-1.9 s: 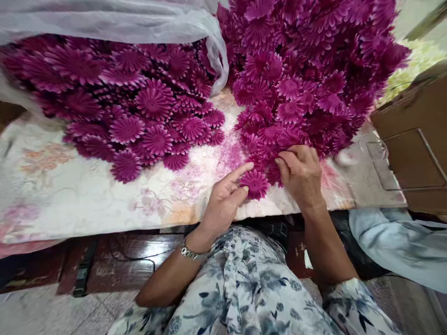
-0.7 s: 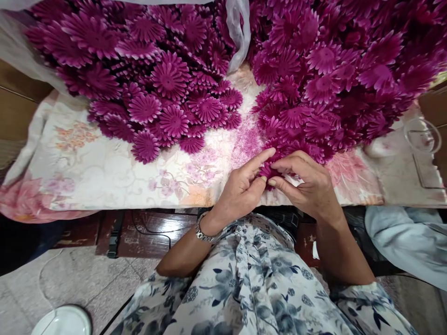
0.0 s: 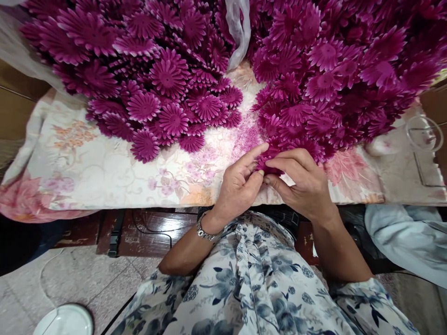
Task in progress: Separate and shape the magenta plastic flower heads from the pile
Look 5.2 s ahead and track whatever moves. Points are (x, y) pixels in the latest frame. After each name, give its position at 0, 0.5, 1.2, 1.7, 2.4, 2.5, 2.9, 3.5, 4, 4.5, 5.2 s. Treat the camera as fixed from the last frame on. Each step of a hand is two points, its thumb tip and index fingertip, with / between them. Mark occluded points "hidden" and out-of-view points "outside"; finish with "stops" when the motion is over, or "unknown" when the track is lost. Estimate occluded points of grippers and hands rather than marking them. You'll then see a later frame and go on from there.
right hand: (270, 174)/(267, 167) (290, 154)/(283, 151) (274, 163)/(271, 165) (263, 174)/(262, 174) (264, 171)/(265, 168) (261, 173)/(263, 175) (315, 132)/(319, 125) (289, 151)/(289, 155) (267, 171)/(265, 171) (340, 122)/(345, 104) (308, 142)/(304, 148)

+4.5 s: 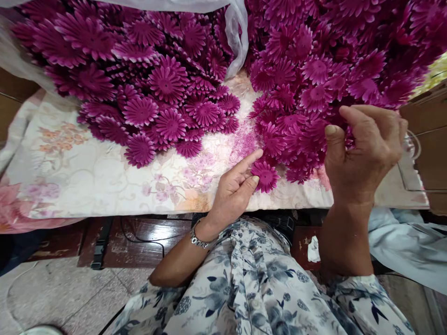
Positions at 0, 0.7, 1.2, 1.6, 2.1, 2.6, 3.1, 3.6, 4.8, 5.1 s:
left hand: (263, 176)/(263, 152) (268, 178)/(267, 151) (266, 179)/(267, 151) (266, 181)/(269, 152) (265, 180)/(266, 152) (267, 180)/(267, 153) (265, 177)/(266, 152) (254, 172)/(254, 149) (264, 188)/(273, 157) (271, 192)/(272, 170)
right hand: (332, 133)/(336, 117) (303, 150)/(300, 156) (268, 180)/(268, 180) (321, 140)/(317, 140) (263, 178)/(264, 180) (334, 125)/(336, 110) (270, 179)/(270, 168) (319, 153)/(314, 145) (266, 185)/(263, 175) (268, 184)/(269, 175)

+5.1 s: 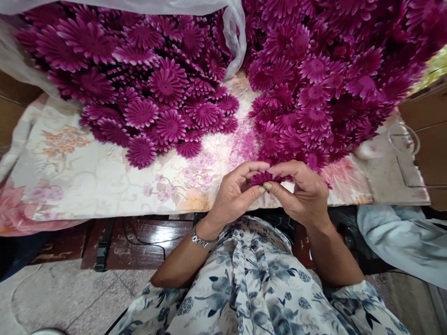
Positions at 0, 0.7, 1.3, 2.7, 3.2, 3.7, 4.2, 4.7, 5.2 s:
stack of magenta flower heads: (262, 179) (277, 175) (264, 164) (254, 179) (247, 174) (243, 168) (247, 176) (247, 167) (258, 174)
left hand: (270, 189)/(270, 167) (275, 179)/(273, 170) (271, 162)/(262, 158) (255, 176)/(257, 173) (246, 173)/(250, 170) (244, 171)/(242, 171) (248, 176)/(246, 176) (250, 163)/(246, 167) (259, 174)/(255, 176)
right hand: (267, 182)/(268, 173) (286, 179)/(280, 162) (374, 150)/(369, 145) (251, 178)/(254, 172) (254, 171)/(241, 156) (248, 171)/(246, 171) (255, 169)/(250, 172) (315, 131)/(316, 114) (265, 166)/(264, 170)

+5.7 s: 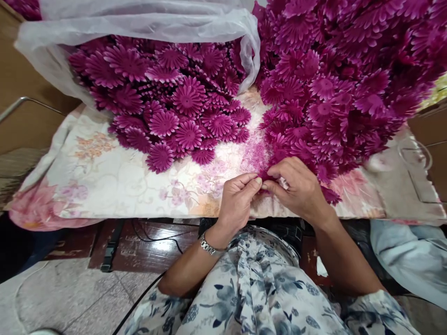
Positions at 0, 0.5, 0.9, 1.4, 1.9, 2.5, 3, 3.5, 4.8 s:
stack of magenta flower heads: (265, 181) (269, 186) (264, 182) (272, 178) (277, 180) (279, 181) (284, 192) (279, 189) (271, 198)
magenta plastic flower head: hidden hidden (341, 153) (338, 163) (334, 174) (310, 180) hidden hidden hidden
left hand: (270, 178)/(265, 182) (269, 182)/(265, 182) (267, 180)/(259, 182) (274, 178)/(267, 181) (280, 182)/(271, 182) (281, 184)/(276, 183) (279, 195)/(284, 197) (275, 191)/(278, 192) (270, 200)/(268, 198)
right hand: (269, 180)/(272, 177) (275, 178)/(271, 183) (350, 151)/(344, 149) (348, 157)/(339, 158) (340, 168)/(331, 163) (307, 180)/(309, 171) (283, 199)/(283, 188) (284, 189)/(285, 196) (276, 196)/(271, 196)

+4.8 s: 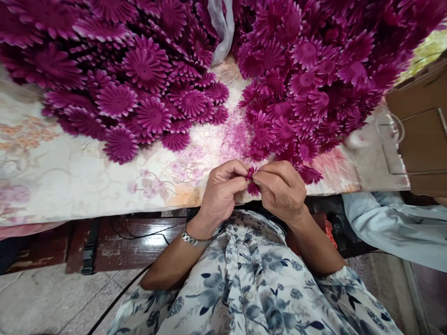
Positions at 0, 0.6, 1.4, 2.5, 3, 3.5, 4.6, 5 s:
stack of magenta flower heads: (252, 181) (248, 171) (251, 166) (251, 169) (256, 166) (265, 167) (251, 172) (250, 175)
magenta plastic flower head: hidden (317, 160) (326, 154) (327, 167) (383, 54) hidden hidden hidden
left hand: (251, 184)/(248, 182) (246, 174)/(240, 169) (253, 167)/(244, 166) (253, 169)/(245, 167) (258, 166)/(250, 165) (266, 170)/(259, 167) (254, 169)/(252, 175) (262, 172)/(255, 182)
right hand: (258, 179)/(251, 179) (331, 160)/(328, 158) (338, 151)/(329, 145) (329, 171)/(325, 166) (372, 60)/(402, 19) (259, 175)/(256, 157) (260, 173)/(256, 167) (263, 173)/(256, 166)

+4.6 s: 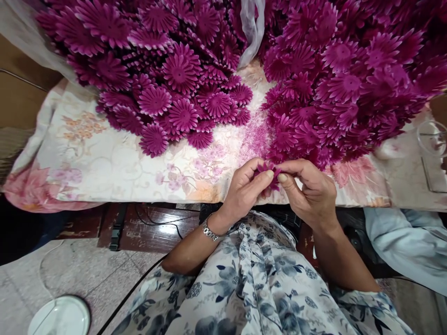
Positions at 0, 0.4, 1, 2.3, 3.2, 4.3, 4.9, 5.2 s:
stack of magenta flower heads: (270, 174) (269, 177) (268, 179) (271, 176) (261, 171) (304, 172) (310, 174) (305, 179)
left hand: (275, 172)/(272, 177) (283, 175)/(274, 185) (271, 170)/(260, 189) (280, 183)/(277, 182) (266, 168)/(262, 160) (303, 175)/(296, 180) (299, 176)/(296, 182) (300, 179)/(299, 170)
right hand: (280, 177)/(276, 170) (282, 176)/(277, 169) (273, 181)/(274, 180) (287, 176)/(282, 171) (296, 177)/(292, 175) (310, 178)/(317, 159) (302, 176)/(306, 182) (298, 175)/(306, 193)

